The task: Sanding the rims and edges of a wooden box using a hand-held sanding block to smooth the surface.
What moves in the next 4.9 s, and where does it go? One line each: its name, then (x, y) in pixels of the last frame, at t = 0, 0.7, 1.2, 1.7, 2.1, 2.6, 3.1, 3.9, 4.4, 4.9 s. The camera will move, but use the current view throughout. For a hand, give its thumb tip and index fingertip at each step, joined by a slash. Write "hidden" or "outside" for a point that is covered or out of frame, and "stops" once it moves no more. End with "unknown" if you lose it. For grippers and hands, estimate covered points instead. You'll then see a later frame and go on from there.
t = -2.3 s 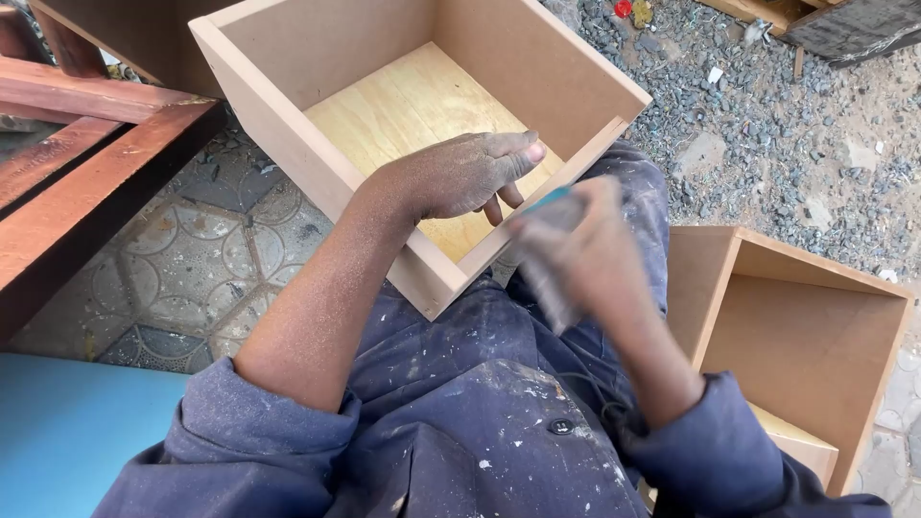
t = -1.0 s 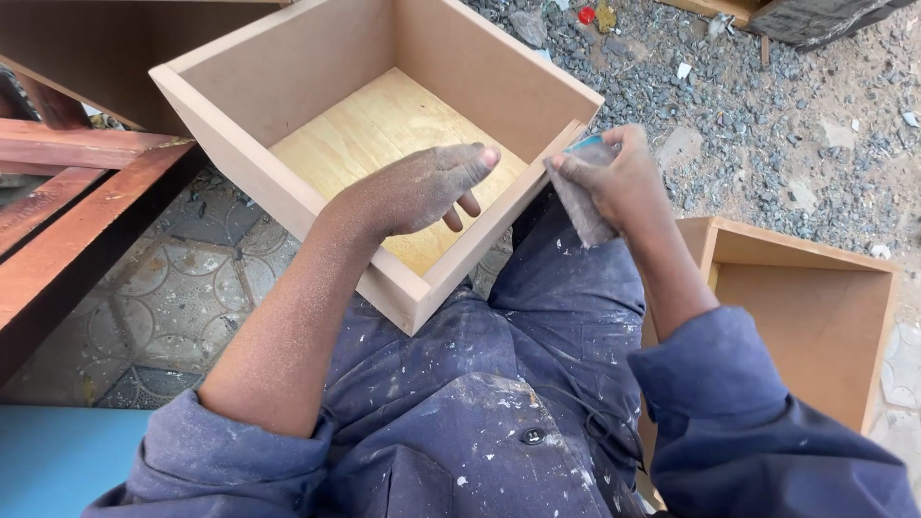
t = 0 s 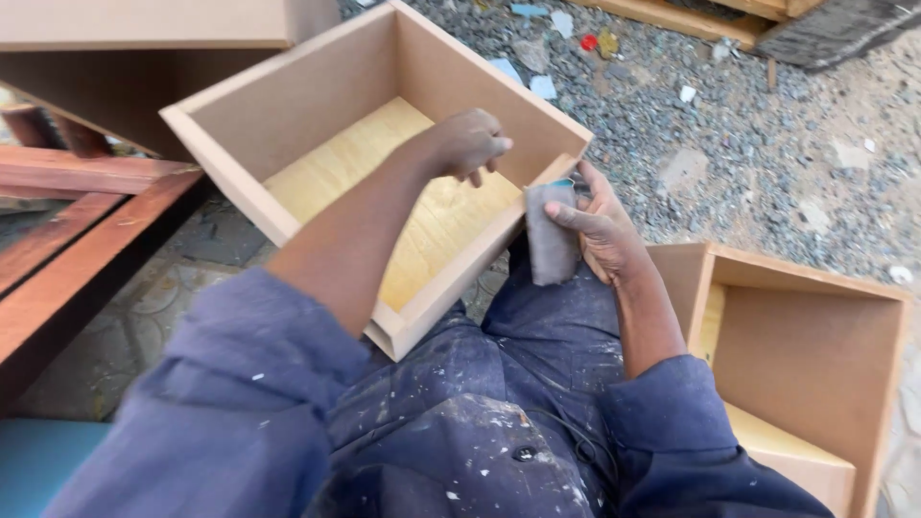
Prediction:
open wooden box with plywood bottom: (381, 170) (371, 164) (382, 162) (377, 164) (382, 156) (389, 153) (391, 156) (387, 151) (372, 156) (372, 159)
grey sandpaper-wrapped sanding block: (553, 230) (520, 250) (530, 235) (534, 225) (556, 209) (569, 179) (577, 191) (573, 200) (579, 182) (536, 239)
left hand: (502, 149)/(499, 159) (542, 124)/(554, 159) (536, 122)/(555, 153) (533, 123)/(549, 154) (534, 114)/(554, 154) (539, 107)/(560, 156) (546, 104)/(554, 155) (545, 103)/(558, 150) (538, 102)/(543, 150) (536, 100)/(535, 147)
right hand: (544, 206)/(573, 162) (511, 280)/(513, 210) (511, 250)/(522, 198) (529, 248)/(518, 199) (554, 225)/(542, 182) (568, 204)/(573, 147) (565, 204)/(578, 162) (589, 218)/(576, 164) (594, 209)/(569, 164) (554, 267)/(516, 217)

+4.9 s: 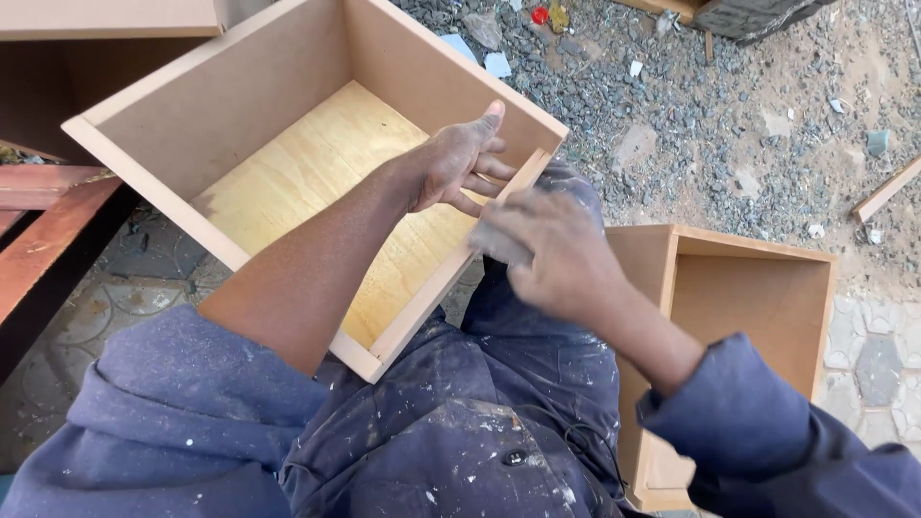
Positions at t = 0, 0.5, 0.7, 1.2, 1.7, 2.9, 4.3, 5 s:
open wooden box with plywood bottom: (325, 161) (322, 156) (326, 161) (330, 158) (333, 161) (338, 169) (346, 168) (346, 160)
grey sandpaper-wrapped sanding block: (504, 239) (545, 173) (522, 170) (516, 167) (507, 171) (490, 237) (520, 212) (491, 236)
left hand: (495, 95)/(497, 142) (491, 101)/(497, 148) (487, 99)/(499, 150) (467, 75)/(487, 139) (471, 83)/(489, 144) (480, 97)/(492, 161) (497, 152)/(514, 191) (496, 111)/(522, 189)
right hand: (523, 267)/(482, 216) (557, 201)/(537, 155) (541, 200)/(529, 148) (530, 179)/(523, 165) (521, 174)/(534, 169) (518, 264)/(480, 231) (534, 249)/(514, 187) (503, 275)/(479, 221)

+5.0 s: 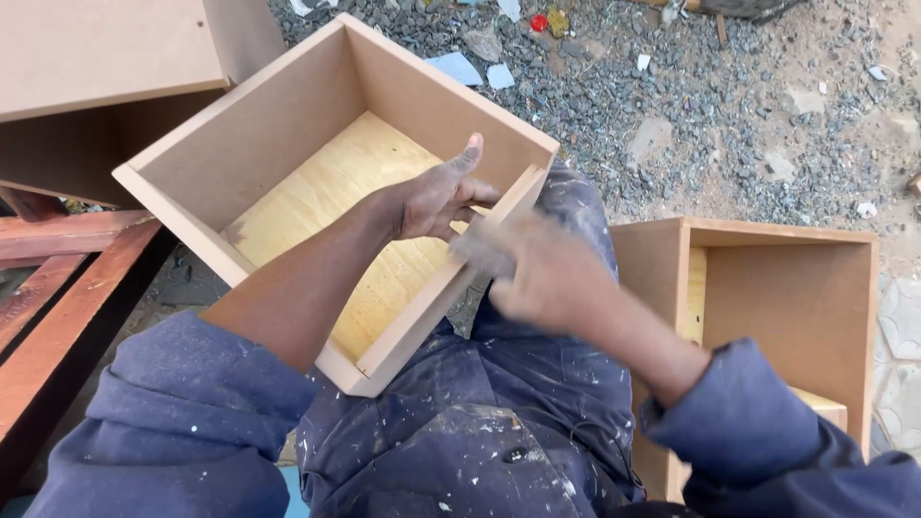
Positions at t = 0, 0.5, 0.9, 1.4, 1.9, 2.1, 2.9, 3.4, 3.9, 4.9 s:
grey sandpaper-wrapped sanding block: (486, 250) (489, 251) (533, 206) (521, 222) (461, 296) (539, 197) (532, 182) (514, 203) (522, 193) (508, 193)
left hand: (479, 131)/(518, 200) (475, 131)/(519, 205) (479, 137)/(515, 199) (479, 132)/(517, 184) (470, 126)/(501, 183) (471, 127)/(496, 177) (467, 121)/(512, 185) (480, 134)/(520, 195) (494, 164)/(508, 198) (478, 253)/(503, 230)
right hand: (499, 287)/(475, 236) (497, 275)/(488, 214) (544, 227)/(529, 174) (546, 246)/(518, 194) (490, 329)/(442, 272) (566, 231)/(537, 178) (492, 211)/(498, 218) (550, 226)/(521, 191) (546, 218)/(521, 177) (523, 220)/(515, 191)

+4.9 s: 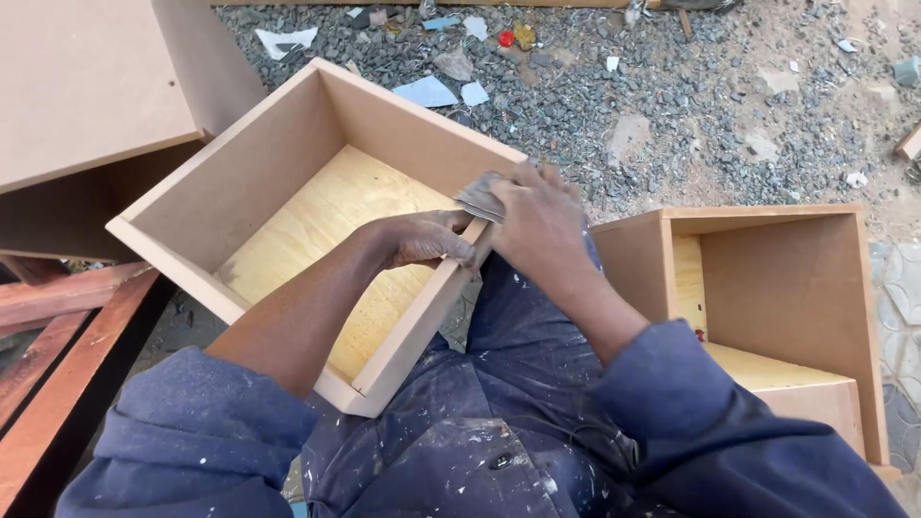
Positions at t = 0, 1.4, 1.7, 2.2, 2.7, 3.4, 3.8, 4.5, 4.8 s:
open wooden box with plywood bottom: (328, 223) (341, 214) (344, 214) (342, 219) (341, 212) (340, 210) (337, 213) (342, 209) (344, 208)
grey sandpaper-wrapped sanding block: (486, 197) (496, 210) (510, 213) (500, 212) (456, 272) (456, 265) (442, 279) (477, 226) (506, 208)
left hand: (464, 259)/(487, 234) (458, 266)/(455, 259) (470, 255)/(463, 258) (439, 151)/(464, 201) (434, 138)/(463, 203) stops
right hand: (504, 221)/(494, 195) (530, 236)/(502, 201) (547, 236)/(512, 208) (538, 227)/(505, 204) (499, 277)/(455, 261) (469, 306)/(459, 239) (477, 301)/(450, 244) (492, 259)/(490, 191) (514, 240)/(512, 178)

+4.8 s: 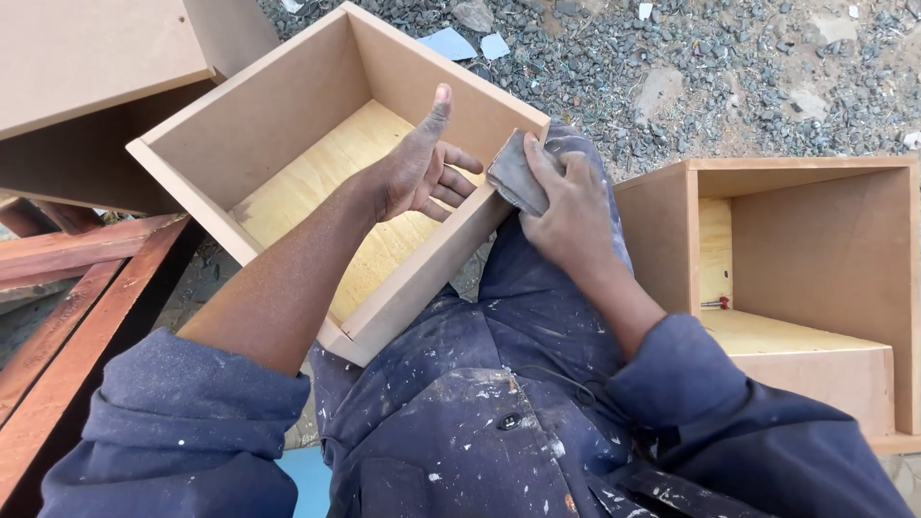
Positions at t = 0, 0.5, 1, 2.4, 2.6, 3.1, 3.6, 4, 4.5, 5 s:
grey sandpaper-wrapped sanding block: (521, 173) (489, 204) (500, 189) (477, 192) (480, 178) (466, 192) (478, 192) (496, 185) (558, 175) (543, 191)
left hand: (435, 93)/(481, 166) (418, 93)/(470, 165) (424, 96)/(468, 166) (446, 97)/(445, 144) (444, 97)/(444, 143) (445, 98)/(452, 145) (433, 100)/(450, 152) (458, 118)/(455, 166) (479, 215)/(469, 209) (472, 207)/(455, 212)
right hand: (529, 208)/(528, 139) (508, 237)/(490, 173) (521, 211)/(501, 155) (493, 202)/(482, 203) (483, 186)/(469, 180) (478, 205)/(465, 206) (528, 218)/(469, 190) (527, 212)/(485, 185) (554, 196)/(570, 170) (516, 192)/(551, 159)

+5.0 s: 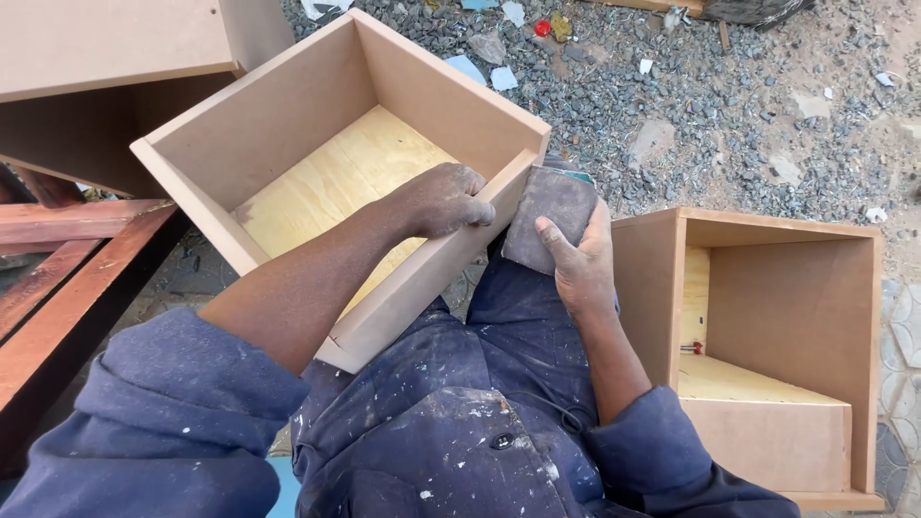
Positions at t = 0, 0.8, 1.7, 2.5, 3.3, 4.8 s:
grey sandpaper-wrapped sanding block: (550, 219) (550, 231) (521, 208) (504, 225) (531, 194) (486, 198)
left hand: (480, 224)/(462, 227) (521, 174)/(489, 222) (476, 111)/(524, 174) (479, 105)/(507, 153) (482, 110)/(510, 157) (479, 106)/(487, 159)
right hand: (525, 216)/(560, 189) (537, 231)/(554, 199) (545, 238)/(521, 180) (528, 252)/(502, 217) (557, 223)/(538, 186) (510, 198)/(489, 190)

